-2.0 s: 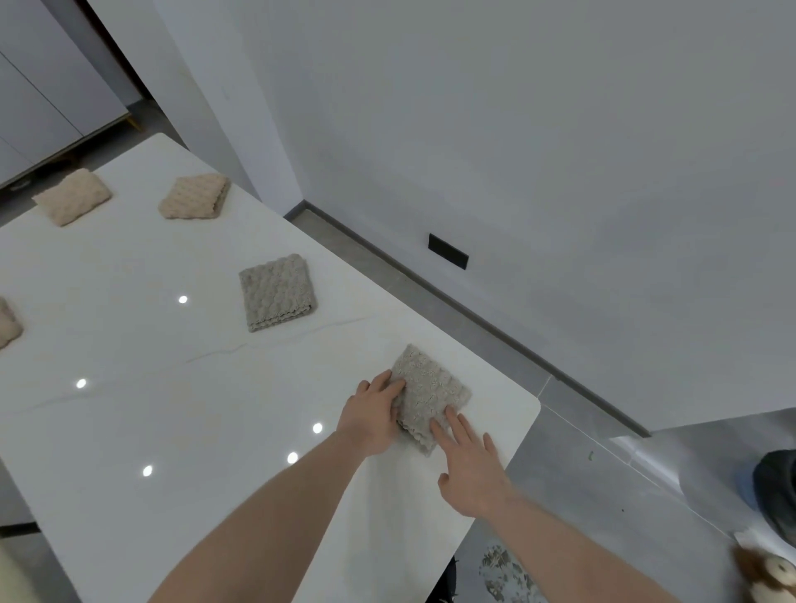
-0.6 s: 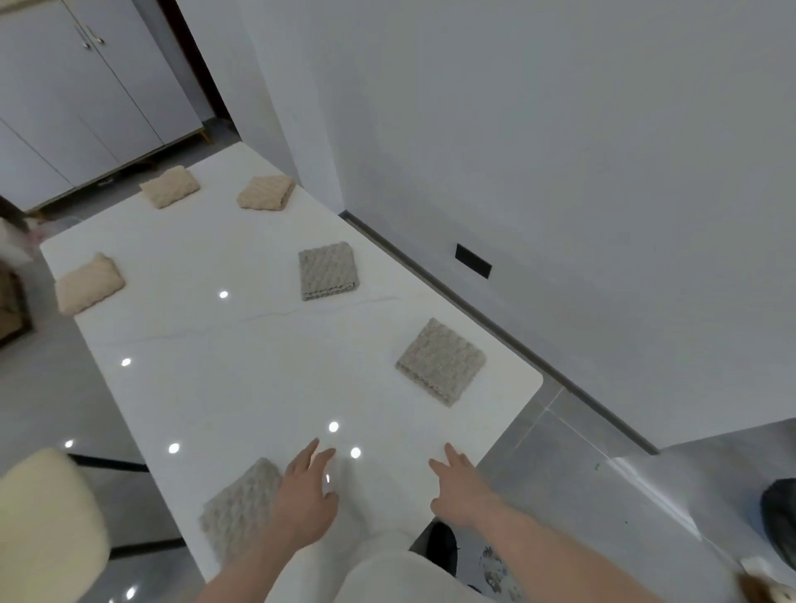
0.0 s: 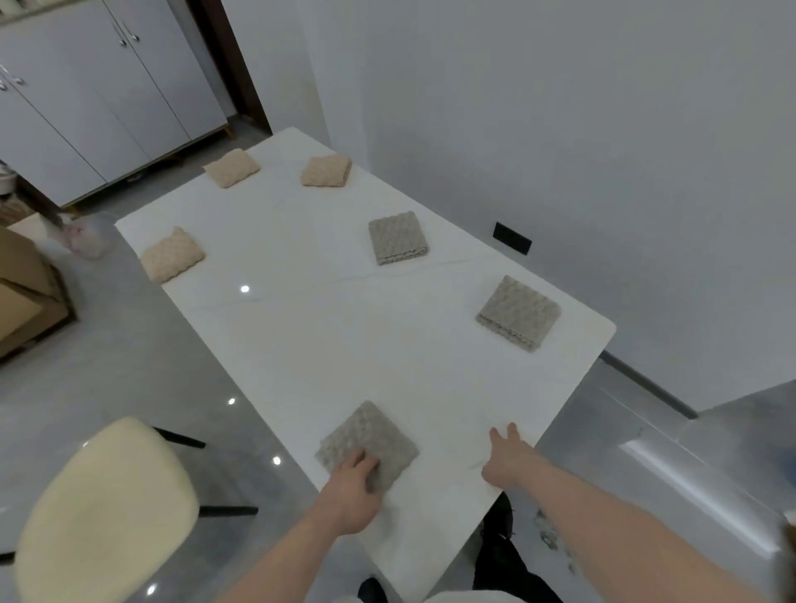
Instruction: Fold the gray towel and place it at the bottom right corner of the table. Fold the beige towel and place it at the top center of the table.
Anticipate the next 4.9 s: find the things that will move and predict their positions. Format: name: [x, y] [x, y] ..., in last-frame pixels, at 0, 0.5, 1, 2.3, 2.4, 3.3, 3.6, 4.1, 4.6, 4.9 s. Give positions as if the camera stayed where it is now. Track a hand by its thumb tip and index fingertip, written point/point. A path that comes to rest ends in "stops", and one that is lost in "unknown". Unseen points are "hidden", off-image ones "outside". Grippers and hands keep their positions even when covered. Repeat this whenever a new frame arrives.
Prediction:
folded gray towel: [368, 448] [360, 458] [360, 456] [370, 453] [370, 453] [370, 453] [370, 453] [373, 452] [392, 447] [414, 437]
folded beige towel: [172, 255] [172, 255] [172, 255] [172, 255] [172, 255] [203, 285] [208, 294] stops
left hand: [377, 493]/[377, 463] [359, 500]/[368, 464] [333, 506]/[356, 475] [229, 360]/[249, 346] [223, 336]/[242, 323] [176, 303]/[193, 302] [187, 313]/[200, 309] [196, 328]/[211, 312] [234, 333]/[252, 315] [242, 338]/[260, 321]
right hand: [489, 462]/[495, 423] [439, 514]/[460, 477] [427, 505]/[453, 475] [300, 406]/[328, 388] [287, 382]/[313, 367] [249, 339]/[277, 331] [286, 384]/[317, 375] [317, 427]/[355, 423] [322, 439]/[354, 431] [339, 432]/[380, 423]

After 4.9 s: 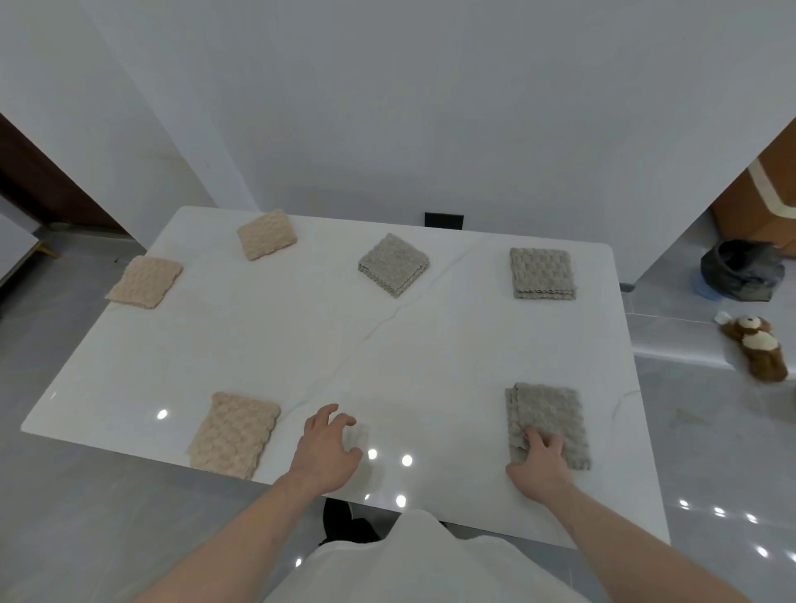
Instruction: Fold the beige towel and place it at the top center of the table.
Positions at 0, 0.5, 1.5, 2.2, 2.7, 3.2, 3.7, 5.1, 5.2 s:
folded beige towel: [144, 281] [144, 281] [144, 281] [144, 281] [144, 281] [146, 277] [118, 319] [132, 313] [132, 313]
left hand: [355, 446]/[352, 417] [286, 447]/[270, 413] [191, 383]/[199, 373] [108, 333]/[111, 315] [105, 323]/[111, 310] [112, 316]/[126, 297] [70, 357]/[90, 344] [210, 265]/[225, 251] [217, 261]/[231, 248]
right hand: [510, 466]/[527, 433] [474, 442]/[491, 403] [280, 374]/[297, 344] [215, 390]/[245, 368] [187, 388]/[214, 378] [183, 414]/[211, 401] [176, 416]/[208, 405] [253, 242]/[273, 232] [259, 251]/[273, 238]

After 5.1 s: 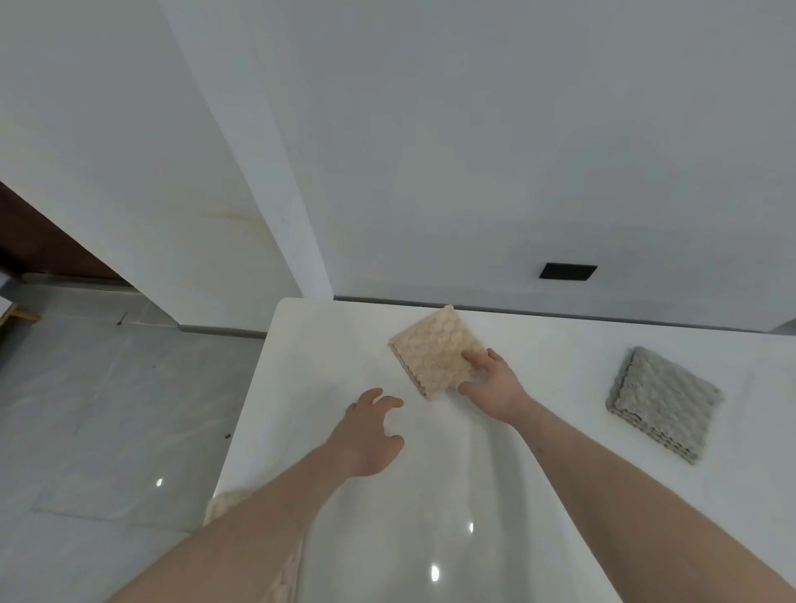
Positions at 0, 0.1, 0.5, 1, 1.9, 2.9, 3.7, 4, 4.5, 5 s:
folded beige towel: [437, 351] [434, 351] [429, 358] [428, 358] [416, 385] [422, 351] [413, 345] stops
left hand: [396, 434]/[401, 397] [404, 425]/[406, 389] [398, 402]/[398, 371] [401, 399]/[407, 351] [398, 401]/[392, 362] [399, 366]/[401, 332] [377, 404]/[390, 363] [359, 425]/[383, 383] [362, 599]/[389, 515] outside
right hand: [459, 387]/[465, 355] [462, 397]/[463, 363] [458, 404]/[465, 360] [448, 387]/[459, 350] [427, 402]/[440, 366] [429, 382]/[447, 351] [419, 396]/[427, 356] [418, 436]/[426, 384] outside/[518, 558] outside

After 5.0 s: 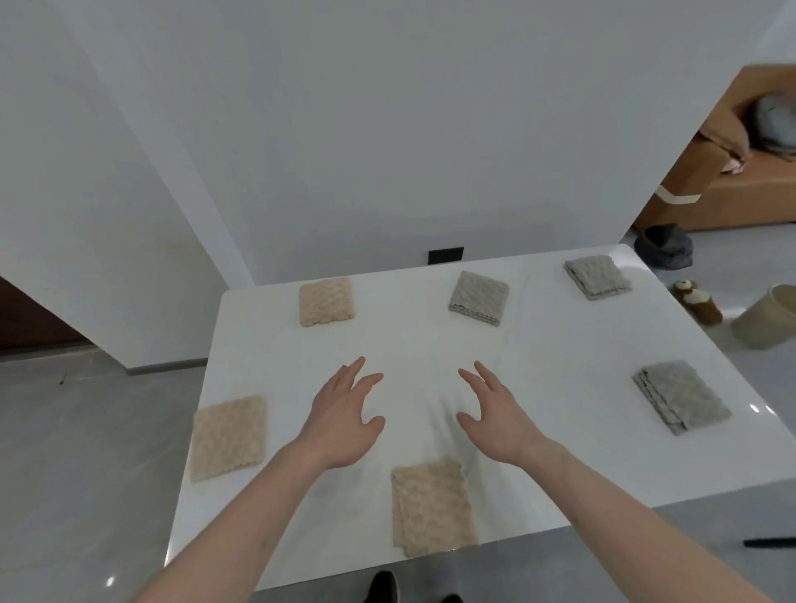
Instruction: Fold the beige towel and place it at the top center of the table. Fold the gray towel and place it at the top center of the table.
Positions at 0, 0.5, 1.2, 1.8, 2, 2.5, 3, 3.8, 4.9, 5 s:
folded gray towel: [479, 297] [479, 297] [479, 297] [479, 297] [479, 297] [479, 297] [481, 296] [465, 289] stops
left hand: [379, 412]/[379, 369] [441, 406]/[439, 365] [565, 437]/[537, 402] [555, 377]/[532, 347] [546, 350]/[527, 323] [507, 328]/[488, 304] [475, 316]/[463, 288] [473, 315]/[459, 291] [470, 292]/[452, 277] [470, 292]/[452, 278]
right hand: [462, 412]/[463, 368] [529, 415]/[528, 374] [643, 413]/[620, 377] [612, 364]/[591, 331] [605, 341]/[588, 311] [565, 310]/[549, 284] [509, 312]/[502, 287] [488, 295]/[480, 277] [492, 287]/[485, 270] [490, 283]/[481, 269]

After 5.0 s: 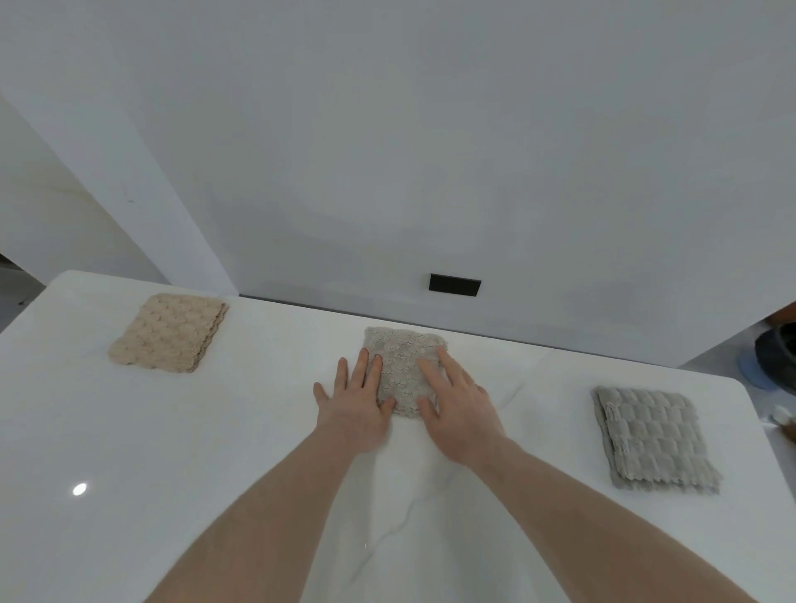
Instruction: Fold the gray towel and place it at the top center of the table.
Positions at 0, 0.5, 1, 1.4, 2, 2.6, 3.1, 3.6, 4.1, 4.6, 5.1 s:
left hand: [390, 394]/[376, 355] [390, 397]/[376, 356] [389, 397]/[376, 359] [389, 398]/[376, 360] [390, 395]/[375, 356] [363, 446]/[362, 399] [365, 446]/[370, 401] [368, 447]/[373, 402] [355, 527]/[364, 457] outside outside
right hand: [423, 395]/[422, 360] [464, 402]/[468, 366] [610, 455]/[633, 412] [505, 413]/[516, 365] [414, 436]/[429, 386] [415, 443]/[430, 395] [413, 445]/[418, 394] [422, 448]/[425, 395] [443, 511]/[450, 452] outside outside

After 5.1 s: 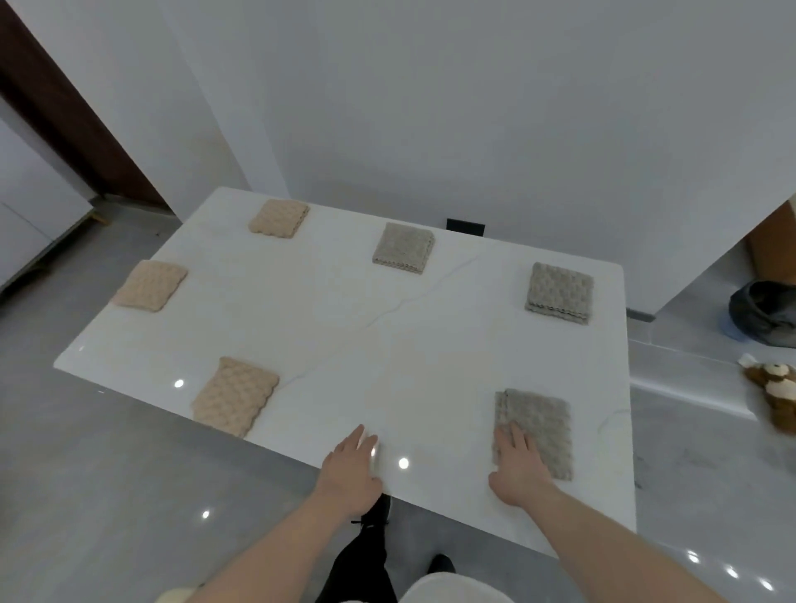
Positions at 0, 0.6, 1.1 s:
folded beige towel: [235, 397] [235, 397] [264, 396]
left hand: [373, 477]/[373, 432] [249, 449]/[247, 421] [238, 440]/[252, 422]
right hand: [499, 472]/[502, 425] [388, 439]/[398, 400] [307, 420]/[322, 386]

